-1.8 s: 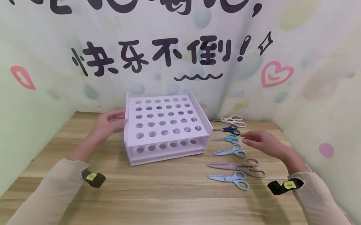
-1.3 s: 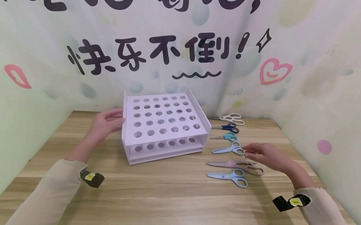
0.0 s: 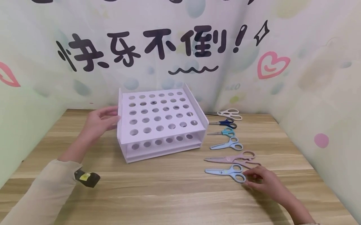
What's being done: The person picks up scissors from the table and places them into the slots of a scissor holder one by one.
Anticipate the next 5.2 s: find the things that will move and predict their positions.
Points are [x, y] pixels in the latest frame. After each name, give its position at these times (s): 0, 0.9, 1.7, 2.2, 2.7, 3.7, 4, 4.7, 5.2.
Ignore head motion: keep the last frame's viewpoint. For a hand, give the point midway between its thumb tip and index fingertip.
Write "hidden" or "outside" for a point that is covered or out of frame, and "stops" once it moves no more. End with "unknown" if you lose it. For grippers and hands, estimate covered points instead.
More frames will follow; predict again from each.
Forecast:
light blue scissors with a dark mark: [229, 173] [229, 172] [229, 170] [228, 165] [226, 163] [217, 155] [215, 148] [205, 123] [201, 111]
right hand: [242, 179] [240, 178] [242, 174] [241, 168] [239, 163] [229, 151] [227, 142] [216, 117] [212, 102]

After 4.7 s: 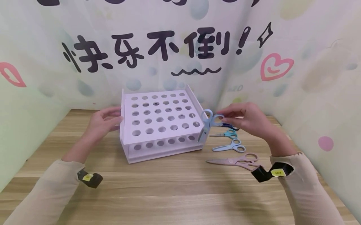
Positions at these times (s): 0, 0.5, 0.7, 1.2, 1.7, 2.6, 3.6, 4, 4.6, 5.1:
light blue scissors with a dark mark: [208, 125] [203, 113] [202, 108] [199, 99] [194, 100] [192, 110] stops
right hand: [219, 118] [214, 104] [213, 98] [209, 88] [201, 90] [197, 102] [197, 105] [203, 103] [222, 116] [237, 129]

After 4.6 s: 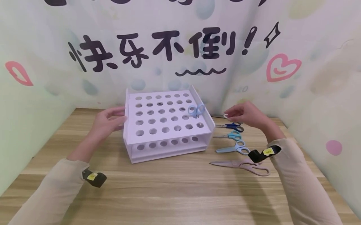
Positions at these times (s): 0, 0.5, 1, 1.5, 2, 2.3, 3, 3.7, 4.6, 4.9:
right hand: [226, 117] [241, 131] [253, 146] [260, 157] [265, 165] [265, 168] [262, 170] [264, 171] [267, 165] [269, 161]

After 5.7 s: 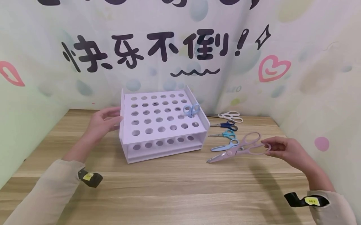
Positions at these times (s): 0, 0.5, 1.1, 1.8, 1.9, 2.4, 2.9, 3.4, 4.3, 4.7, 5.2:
large dusty pink scissors: [236, 150] [233, 146] [229, 144] [223, 143] [222, 142] [217, 141] [208, 137] [203, 130] [202, 115] [199, 106] [187, 94]
right hand: [262, 148] [260, 140] [255, 135] [243, 130] [241, 129] [231, 125] [221, 119] [215, 111] [217, 88] [215, 74] [201, 64]

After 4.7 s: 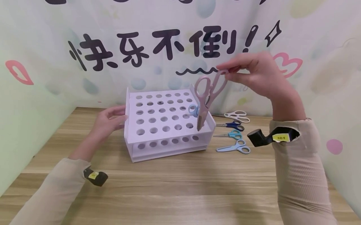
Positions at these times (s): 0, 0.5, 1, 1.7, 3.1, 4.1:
large dusty pink scissors: [205, 106] [192, 93] [182, 93] [180, 94] [176, 104] [175, 110]
right hand: [221, 73] [207, 62] [195, 62] [191, 64] [186, 77] [183, 86]

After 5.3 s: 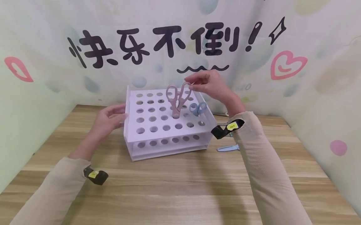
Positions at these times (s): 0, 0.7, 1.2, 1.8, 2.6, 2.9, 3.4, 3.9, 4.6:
right hand: [188, 84] [215, 94] [236, 109] [245, 130] [247, 145] [247, 146] stops

